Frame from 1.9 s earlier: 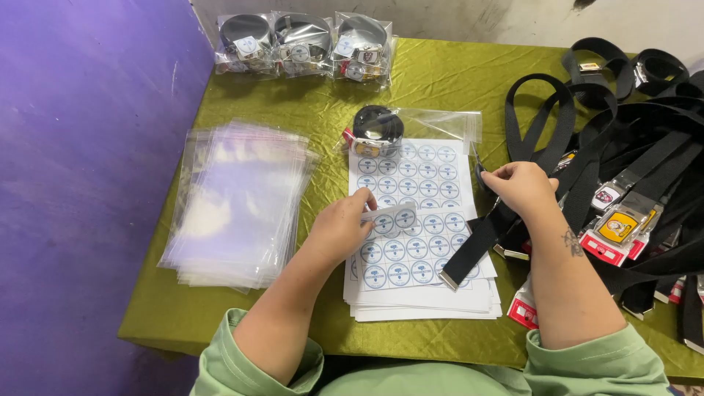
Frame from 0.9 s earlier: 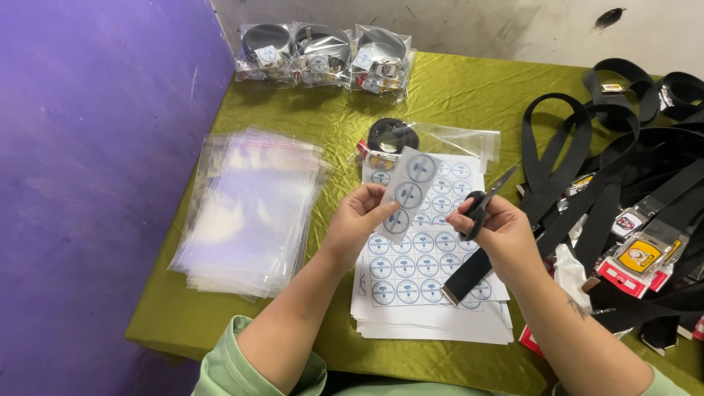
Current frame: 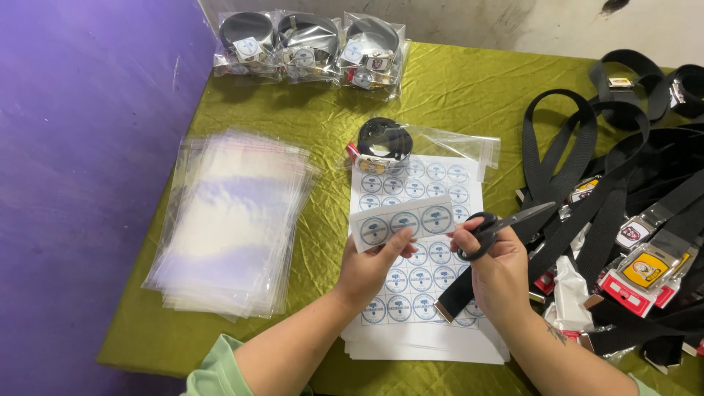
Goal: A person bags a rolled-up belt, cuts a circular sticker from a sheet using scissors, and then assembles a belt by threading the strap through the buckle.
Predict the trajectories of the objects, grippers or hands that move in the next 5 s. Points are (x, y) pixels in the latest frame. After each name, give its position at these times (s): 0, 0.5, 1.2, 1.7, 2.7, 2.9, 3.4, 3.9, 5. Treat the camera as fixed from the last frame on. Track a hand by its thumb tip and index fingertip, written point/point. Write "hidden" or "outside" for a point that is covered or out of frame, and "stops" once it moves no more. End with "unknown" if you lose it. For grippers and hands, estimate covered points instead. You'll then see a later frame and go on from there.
black-handled scissors: (495, 227) (413, 279) (420, 276) stops
strip of round blue stickers: (403, 224) (375, 216) (392, 233) stops
left hand: (412, 231)/(414, 234) (381, 227)/(381, 216) (400, 239)/(401, 235) (402, 240)/(405, 239) (404, 242)/(406, 240) (404, 243)/(407, 241) (404, 245)/(405, 244) (404, 245)/(405, 238) (402, 245)/(401, 234)
right hand: (454, 231)/(463, 227) (412, 301)/(391, 288) (417, 293)/(396, 278) (418, 293)/(400, 276) (420, 291)/(400, 275) (419, 290)/(400, 278) (418, 290)/(403, 285) (412, 294)/(405, 286) (406, 290)/(410, 291)

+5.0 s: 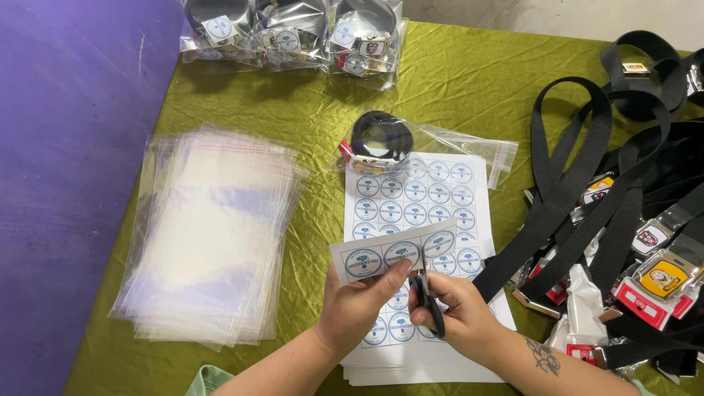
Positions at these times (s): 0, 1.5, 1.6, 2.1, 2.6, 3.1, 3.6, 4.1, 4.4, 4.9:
black-handled scissors: (426, 290) (426, 291) (426, 291) (426, 291) (426, 290) (426, 293) (426, 295) (427, 295) (429, 296) (482, 242)
strip of round blue stickers: (396, 253) (383, 267) (382, 267) (388, 273) (391, 277) (385, 285) (386, 300) (387, 300) (384, 306) (377, 285)
single round blue sticker: hidden hidden hidden hidden hidden hidden (416, 265) (417, 265) (422, 267) (412, 243)
left hand: (407, 266)/(405, 250) (388, 251)/(383, 257) (387, 251)/(383, 258) (391, 256)/(386, 261) (395, 260)/(392, 266) (388, 267)/(398, 263) (385, 277)/(411, 254) (390, 278)/(414, 253) (390, 278)/(413, 251) (379, 254)/(397, 229)
right hand: (410, 313)/(414, 310) (415, 316)/(442, 312) (416, 314)/(442, 312) (416, 316)/(437, 314) (414, 315)/(434, 312) (415, 319)/(446, 312) (416, 325)/(450, 316) (418, 325)/(452, 313) (421, 324)/(449, 320) (448, 264)/(459, 262)

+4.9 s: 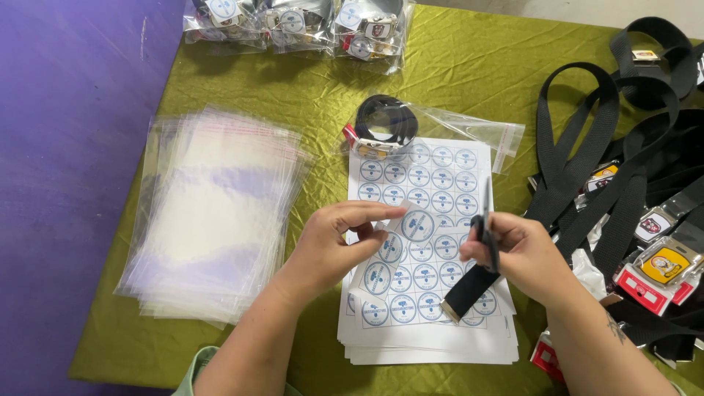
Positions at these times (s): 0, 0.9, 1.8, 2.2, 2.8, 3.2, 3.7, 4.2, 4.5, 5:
black-handled scissors: (486, 228) (493, 225) (429, 276) stops
strip of round blue stickers: (382, 266) (396, 287) stops
single round blue sticker: (417, 225) (440, 243) (384, 222) (398, 235) (403, 240) stops
left hand: (384, 237)/(403, 212) (433, 263)/(427, 254) (390, 225)/(383, 234) (407, 239)/(400, 245) (412, 245)/(403, 250) stops
right hand: (452, 249)/(463, 247) (450, 237)/(459, 219) (434, 310)/(414, 294) (432, 310)/(414, 297) (434, 306)/(414, 294) (434, 307)/(415, 295) (434, 306)/(417, 297) (429, 305)/(422, 302) (424, 302)/(422, 304) (421, 299)/(425, 303)

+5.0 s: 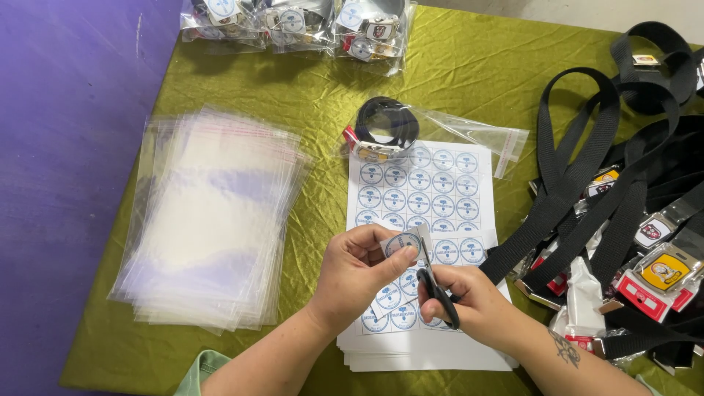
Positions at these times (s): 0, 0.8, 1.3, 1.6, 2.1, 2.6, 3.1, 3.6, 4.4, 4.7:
black-handled scissors: (431, 278) (427, 280) (428, 280) (429, 280) (430, 280) (451, 254) (454, 243) (429, 248) (457, 266) (457, 266)
single round blue sticker: (404, 246) (400, 252) (402, 254) (403, 253) (403, 254) (375, 218) (366, 208) (345, 199) (342, 205) (348, 204)
small white paper scrap: hidden hidden hidden hidden hidden hidden (376, 230) hidden hidden (351, 233)
left hand: (413, 252)/(405, 255) (404, 244)/(399, 246) (410, 248)/(403, 252) (409, 248)/(402, 251) (412, 248)/(405, 251) (373, 212)/(370, 213) (370, 200)/(366, 201) (347, 188)/(346, 192) stops
right hand: (422, 305)/(426, 308) (415, 309)/(427, 308) (416, 310)/(429, 307) (416, 306)/(430, 305) (416, 304)/(430, 303) (435, 274)/(431, 261) (466, 262)/(476, 251) (441, 242)/(426, 233) (369, 240)/(363, 226) (358, 226)/(362, 222)

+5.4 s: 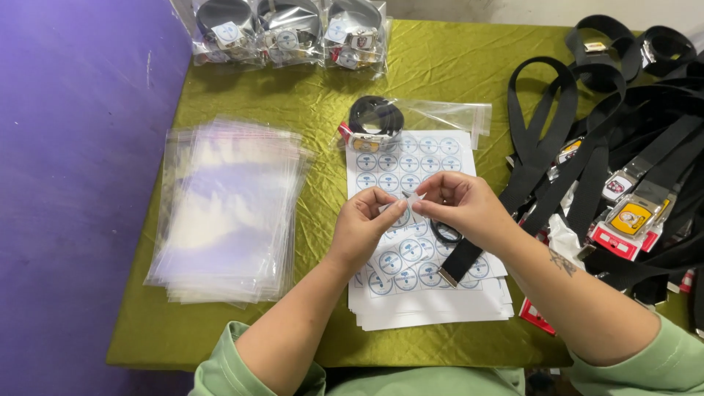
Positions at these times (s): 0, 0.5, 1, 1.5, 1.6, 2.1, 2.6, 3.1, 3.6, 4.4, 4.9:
single round blue sticker: (400, 209) (408, 218) (400, 213) (397, 195) (401, 197) (414, 190) (497, 138) (447, 120) (394, 130) (382, 156) (382, 172)
rolled black belt in clear bag: (374, 121) (374, 121) (374, 121) (374, 121) (374, 121) (374, 121) (374, 121) (374, 121) (374, 122) (383, 136) (384, 150)
small white paper scrap: (415, 200) (502, 235) (520, 268) stops
left hand: (404, 205)/(395, 206) (411, 206)/(404, 214) (404, 201)/(399, 207) (392, 196)/(393, 189) (392, 201)/(399, 190) (411, 215)/(410, 202) (374, 184)/(376, 174) (370, 185)/(371, 167) (379, 187)/(348, 147) (378, 188)/(349, 149) (385, 187)/(359, 151)
right hand: (416, 210)/(415, 194) (500, 233)/(502, 240) (517, 266)/(521, 270) (487, 244)/(490, 245) (469, 224)/(471, 221) (423, 199)/(423, 179) (510, 138)/(505, 140) (460, 129)/(452, 120) (408, 130)/(402, 122) (391, 150)/(386, 153) (392, 170)/(387, 173)

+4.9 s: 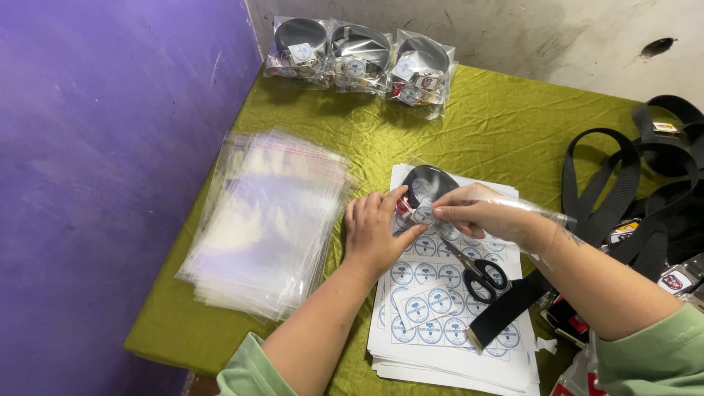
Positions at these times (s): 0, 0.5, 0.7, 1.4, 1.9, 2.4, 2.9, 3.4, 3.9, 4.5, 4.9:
single round blue sticker: (425, 215) (411, 214) (409, 215) hidden hidden hidden hidden hidden hidden hidden hidden
rolled black belt in clear bag: (430, 192) (432, 195) (432, 196) (433, 197) (430, 197) (426, 200) (423, 197) (433, 195) (436, 263) (446, 255) (446, 251)
left hand: (424, 230)/(404, 189) (429, 232)/(409, 189) (428, 234)/(407, 189) (426, 233)/(408, 189) (419, 227)/(403, 189) (412, 215)/(396, 196) (408, 214)/(398, 194) (398, 199)/(383, 174) (409, 210)/(414, 203) (402, 206)/(404, 211) (412, 210)/(407, 207)
right hand: (435, 215)/(429, 217) (427, 219)/(417, 210) (428, 218)/(422, 214) (432, 213)/(413, 211) (465, 225)/(445, 213) (544, 213)/(552, 206) (464, 196)/(464, 200) (500, 188)/(501, 191) (518, 233)/(513, 235) (518, 235)/(514, 238) (515, 229)/(511, 231)

